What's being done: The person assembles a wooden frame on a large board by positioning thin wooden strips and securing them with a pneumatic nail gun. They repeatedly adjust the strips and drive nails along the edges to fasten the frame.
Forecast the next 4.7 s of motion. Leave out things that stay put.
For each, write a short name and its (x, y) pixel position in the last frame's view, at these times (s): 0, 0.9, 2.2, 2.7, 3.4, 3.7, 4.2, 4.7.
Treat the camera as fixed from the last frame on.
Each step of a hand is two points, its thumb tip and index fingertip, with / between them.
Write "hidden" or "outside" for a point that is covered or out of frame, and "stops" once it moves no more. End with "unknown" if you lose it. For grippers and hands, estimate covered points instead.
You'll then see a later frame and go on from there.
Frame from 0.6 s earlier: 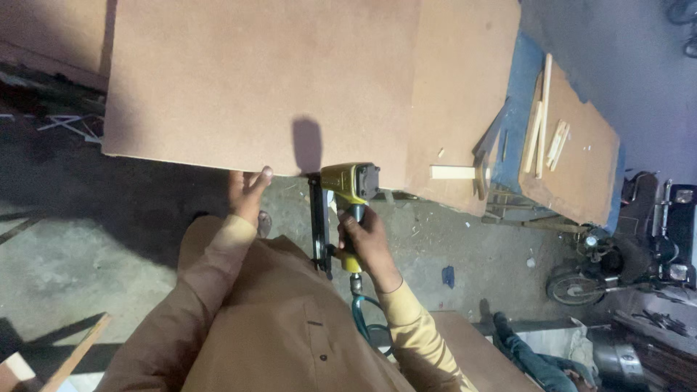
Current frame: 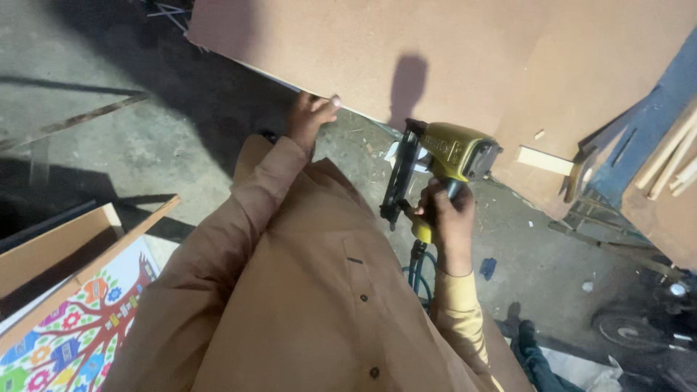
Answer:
yellow pneumatic nail gun: (441, 169) (371, 140) (367, 137) (331, 115) (310, 99) (321, 108) (381, 174) (382, 183)
large brown board: (376, 54) (399, 64) (419, 61) (429, 51) (441, 43) (444, 39) (427, 10) outside
left hand: (338, 95)/(331, 82) (283, 78)/(281, 73) (295, 78)/(291, 72) (243, 45)/(260, 49) (260, 55)/(256, 31) (259, 55)/(252, 25) outside/(259, 14) outside/(188, 7)
right hand: (435, 184)/(432, 182) (359, 156)/(366, 153) (361, 153)/(365, 155) (324, 137)/(334, 127) (299, 120)/(308, 118) (313, 134)/(323, 126) (373, 180)/(374, 184) (375, 188)/(375, 190)

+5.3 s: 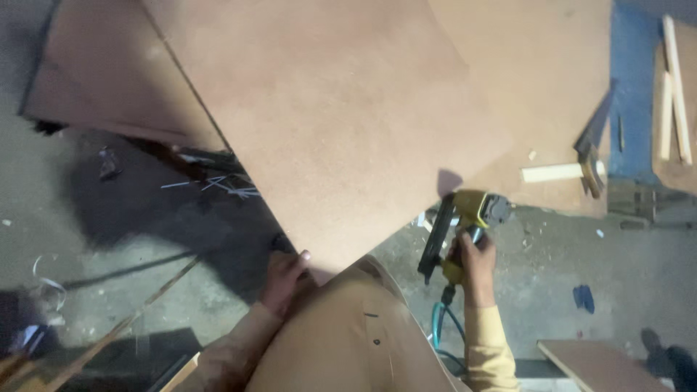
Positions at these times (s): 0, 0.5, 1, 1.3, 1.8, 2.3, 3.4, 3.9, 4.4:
yellow pneumatic nail gun: (464, 224) (540, 265) (507, 230) (467, 193) (322, 162) (207, 37) (118, 27) stops
large brown board: (327, 103) (357, 65) (337, 64) (339, 54) (377, 40) (377, 40) (377, 40) (377, 40) (264, 56)
left hand: (306, 255)/(312, 256) (425, 222)/(424, 225) (396, 215)/(398, 227) (366, 210)/(370, 221) (225, 226)/(235, 225) (6, 197)/(25, 193) outside outside outside
right hand: (462, 233)/(460, 235) (529, 267)/(526, 273) (499, 235)/(497, 240) (465, 203)/(463, 202) (333, 180)/(332, 171) (221, 83)/(229, 41) (85, 41)/(90, 17) outside outside

